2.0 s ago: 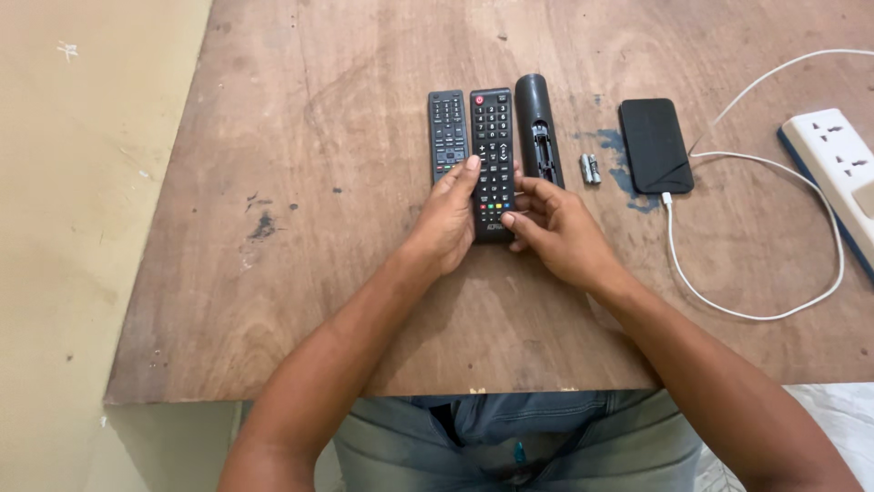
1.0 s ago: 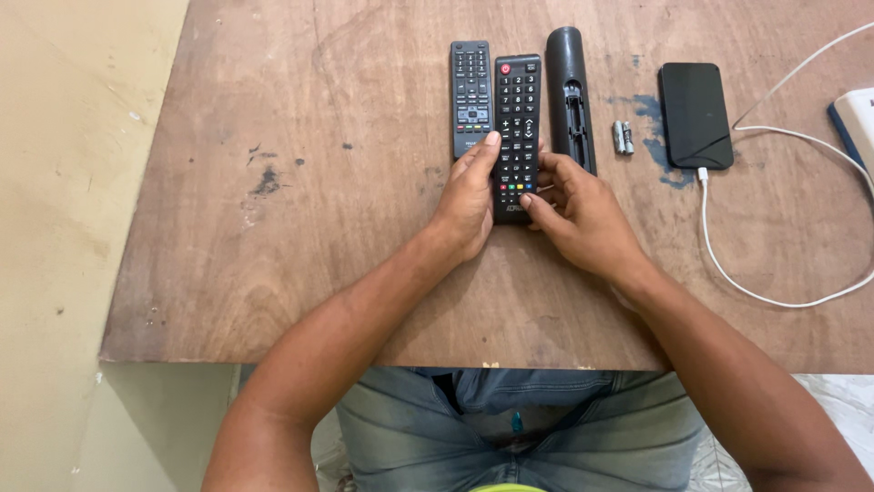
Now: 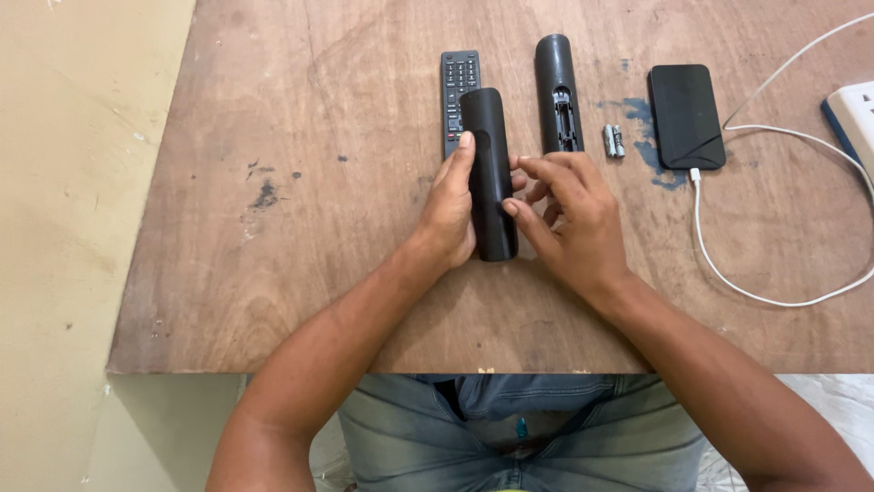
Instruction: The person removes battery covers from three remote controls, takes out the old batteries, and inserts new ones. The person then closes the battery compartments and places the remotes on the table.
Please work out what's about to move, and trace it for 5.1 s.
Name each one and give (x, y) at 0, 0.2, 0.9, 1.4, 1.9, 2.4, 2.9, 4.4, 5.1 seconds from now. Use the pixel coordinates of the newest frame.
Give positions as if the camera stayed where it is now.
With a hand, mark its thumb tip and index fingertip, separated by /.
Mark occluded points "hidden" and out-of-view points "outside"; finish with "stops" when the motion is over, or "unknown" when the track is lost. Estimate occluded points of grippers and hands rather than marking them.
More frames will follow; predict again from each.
black remote with rounded back and red power button: (489, 174) (488, 175) (417, 115) (445, 120) (509, 167) stops
long narrow black battery cover: (488, 195) (488, 204) (536, 165) (421, 273) (387, 261) stops
blue and silver battery: hidden hidden (412, 112) (441, 115) (510, 169) (504, 168) (510, 167) (513, 168) (512, 178)
blue and silver battery: hidden hidden (437, 156) (458, 169) (508, 219) stops
left hand: (468, 138)/(501, 151) (481, 143)/(498, 145) (380, 91)/(438, 89) (415, 99)/(462, 92) (489, 143)/(531, 156) (486, 149)/(520, 155) (488, 152)/(521, 156) (482, 146)/(506, 169) (483, 145)/(513, 163)
right hand: (509, 206)/(519, 162) (507, 205)/(520, 159) (560, 170)/(561, 159) (446, 311)/(435, 264) (525, 188)/(531, 147) (510, 188)/(511, 150) (506, 176)/(517, 150) (520, 179)/(520, 159) (520, 186)/(506, 162)

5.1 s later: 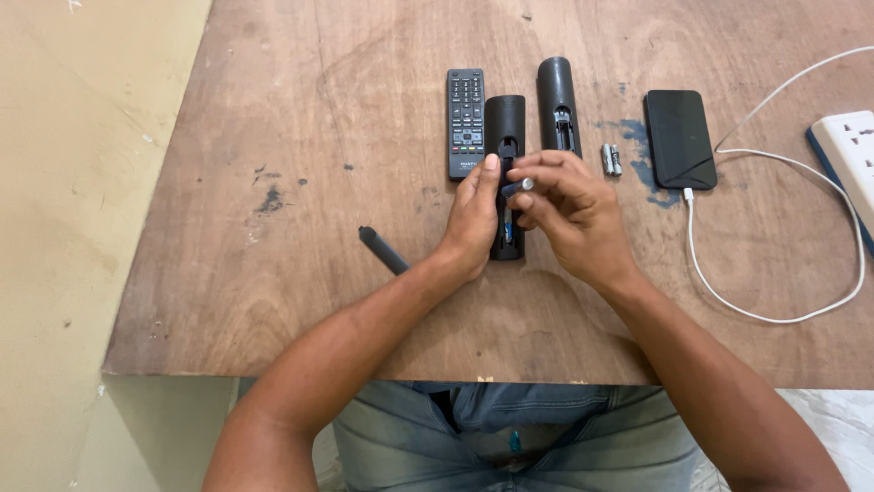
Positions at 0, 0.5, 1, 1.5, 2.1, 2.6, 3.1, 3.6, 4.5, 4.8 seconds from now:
blue and silver battery: (518, 187) (523, 185) (515, 183) (517, 185) hidden hidden (617, 158) stops
right hand: (525, 195)/(512, 172) (520, 196)/(523, 180) (532, 185)/(523, 175) (525, 190)/(518, 177) (625, 129)/(634, 114) (620, 144)/(626, 137) (626, 129)/(631, 118) (505, 230)/(500, 203) (500, 222)/(516, 209) (500, 230)/(511, 212)

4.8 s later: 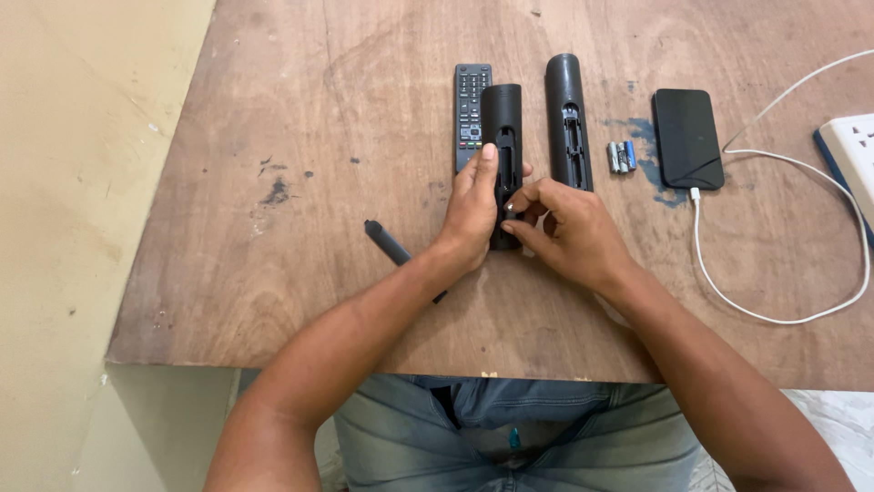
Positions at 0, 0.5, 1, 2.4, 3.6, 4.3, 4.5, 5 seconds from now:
blue and silver battery: (509, 212) (528, 194) (539, 180) (524, 183) (528, 185) (531, 187) (529, 193) (540, 184)
right hand: (508, 225)/(520, 208) (532, 194)/(524, 172) (548, 182)/(543, 169) (539, 184)/(522, 177) (539, 185)/(523, 174) (534, 194)/(521, 180) (532, 192)/(520, 183) (534, 191)/(540, 154)

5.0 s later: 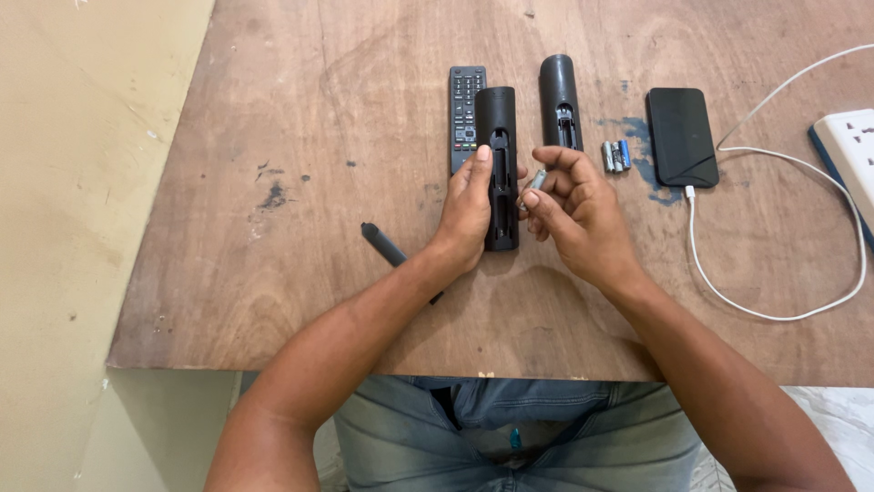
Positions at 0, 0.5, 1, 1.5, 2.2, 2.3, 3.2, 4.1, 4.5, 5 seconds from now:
black remote with rounded back and red power button: (498, 168) (498, 171) (498, 170) (497, 170) (495, 172) (494, 173) (493, 160) (526, 139) (532, 137) (535, 136)
blue and silver battery: (533, 186) (528, 187) (527, 187) (534, 181) (625, 151) (635, 148) (629, 156) stops
left hand: (479, 148)/(511, 165) (479, 148)/(513, 169) (481, 149)/(509, 168) (480, 149)/(510, 166) (477, 153)/(507, 164) (476, 152)/(506, 164) (477, 154)/(498, 149) (516, 200)/(510, 166) (499, 184)/(494, 161) (470, 151)/(445, 123)
right hand: (528, 193)/(533, 156) (530, 193)/(532, 157) (528, 197)/(518, 176) (543, 184)/(520, 174) (649, 152)/(652, 136) (648, 158)/(646, 142) (517, 241)/(496, 211) (528, 204)/(533, 173) (530, 207)/(528, 168) (529, 195)/(535, 169)

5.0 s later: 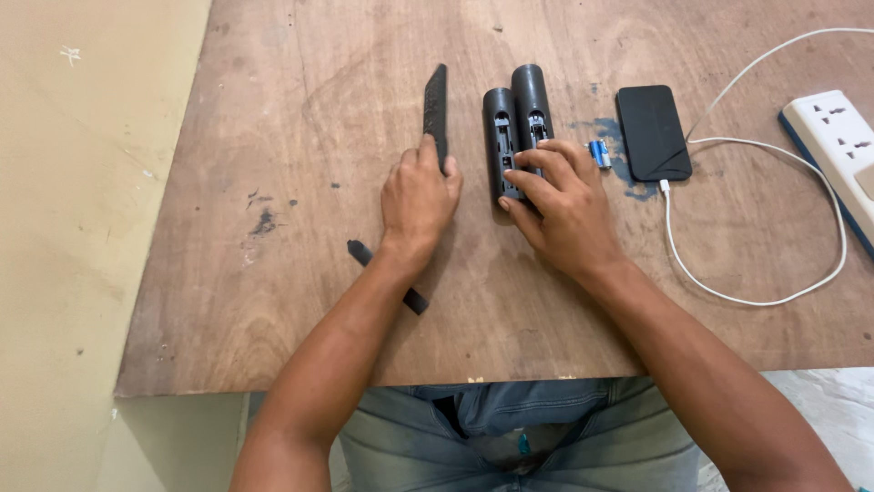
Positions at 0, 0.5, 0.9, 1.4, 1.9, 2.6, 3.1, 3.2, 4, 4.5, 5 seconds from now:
flat dark grey remote: (436, 120) (458, 98) (522, 121) (488, 147) (455, 152) (446, 151) (475, 155) (476, 154) (473, 158) (472, 160) (460, 165)
square black battery cover: hidden (469, 150) (506, 196) (501, 215) (475, 246) (469, 285) stops
left hand: (452, 162)/(426, 137) (462, 159)/(458, 139) (495, 176)/(501, 151) (496, 182)/(510, 155) (439, 146)/(472, 140) (419, 140)/(467, 135) (446, 151)/(478, 157) (447, 152)/(479, 158) (449, 155)/(478, 164) (446, 155)/(478, 162) (469, 155)/(467, 137)
right hand: (508, 200)/(511, 175) (522, 182)/(533, 145) (510, 184)/(504, 175) (507, 189)/(491, 184) (479, 233)/(472, 191) (480, 244)/(490, 171) (479, 248)/(501, 168) (481, 247)/(503, 167) (481, 248)/(501, 171) (481, 250)/(499, 169) (478, 246)/(481, 190)

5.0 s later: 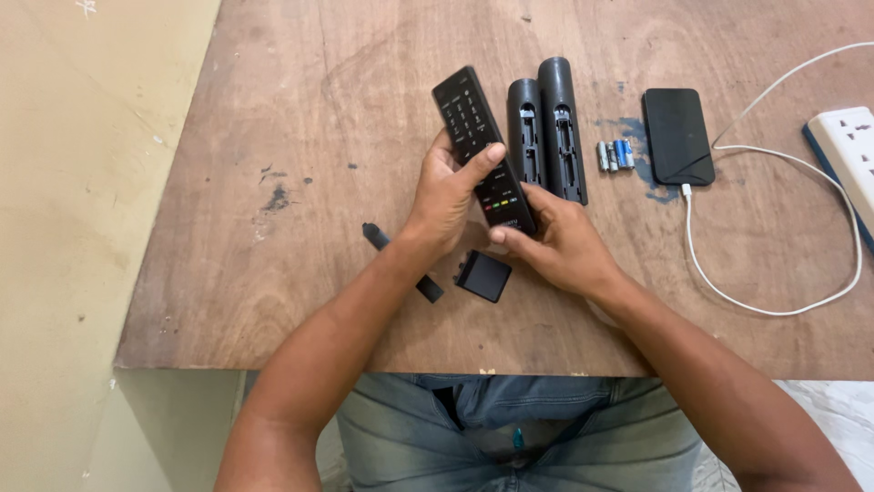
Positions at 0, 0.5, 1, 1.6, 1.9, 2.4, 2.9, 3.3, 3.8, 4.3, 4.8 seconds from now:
left hand: (495, 142)/(492, 123) (481, 136)/(485, 120) (473, 141)/(473, 142) (498, 216)/(464, 133) (490, 212)/(459, 125) (500, 213)/(452, 121) (510, 207)/(457, 123) (493, 203)/(424, 131) (492, 214)/(428, 134) (466, 135)/(408, 91) (443, 137)/(414, 109)
right hand: (497, 235)/(502, 179) (496, 230)/(494, 188) (502, 225)/(497, 190) (536, 181)/(557, 148) (544, 184)/(574, 153) (537, 212)/(571, 145) (538, 207)/(570, 147) (539, 208)/(571, 146) (540, 208)/(572, 148) (538, 207)/(573, 151) (567, 175)/(584, 167)

